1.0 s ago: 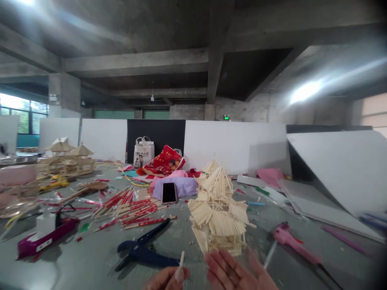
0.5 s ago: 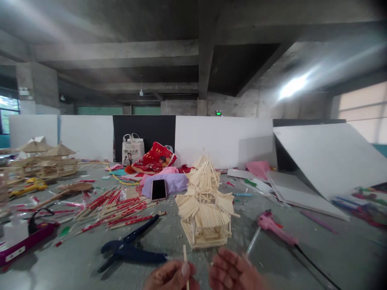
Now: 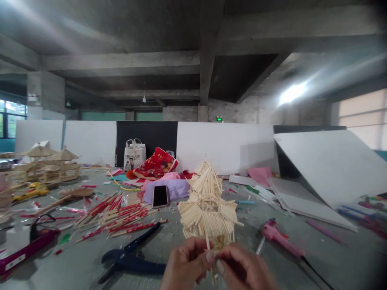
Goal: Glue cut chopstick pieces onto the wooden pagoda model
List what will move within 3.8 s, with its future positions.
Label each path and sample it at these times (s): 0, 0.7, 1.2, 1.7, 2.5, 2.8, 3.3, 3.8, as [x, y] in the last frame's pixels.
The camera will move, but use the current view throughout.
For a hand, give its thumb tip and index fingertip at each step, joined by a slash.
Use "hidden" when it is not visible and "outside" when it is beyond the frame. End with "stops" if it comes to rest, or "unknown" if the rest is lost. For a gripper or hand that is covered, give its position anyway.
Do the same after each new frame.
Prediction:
short cut chopstick piece: [210, 255] [215, 213] [216, 189] [213, 185] stops
left hand: [214, 252]/[212, 251] [220, 207]/[215, 211] [195, 199]/[194, 207] [191, 206]/[191, 213] [185, 209]/[185, 216] stops

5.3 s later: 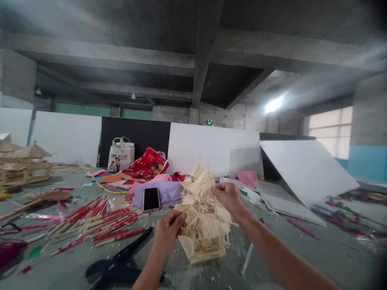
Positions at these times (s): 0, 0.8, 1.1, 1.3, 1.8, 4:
short cut chopstick piece: [212, 186] [214, 187] [214, 187] [214, 188] [217, 189] [185, 223]
left hand: [186, 215]/[184, 222] [186, 214]/[185, 221] [186, 214]/[185, 220] [186, 213]/[185, 220] [186, 213]/[185, 220] [185, 217]/[189, 216]

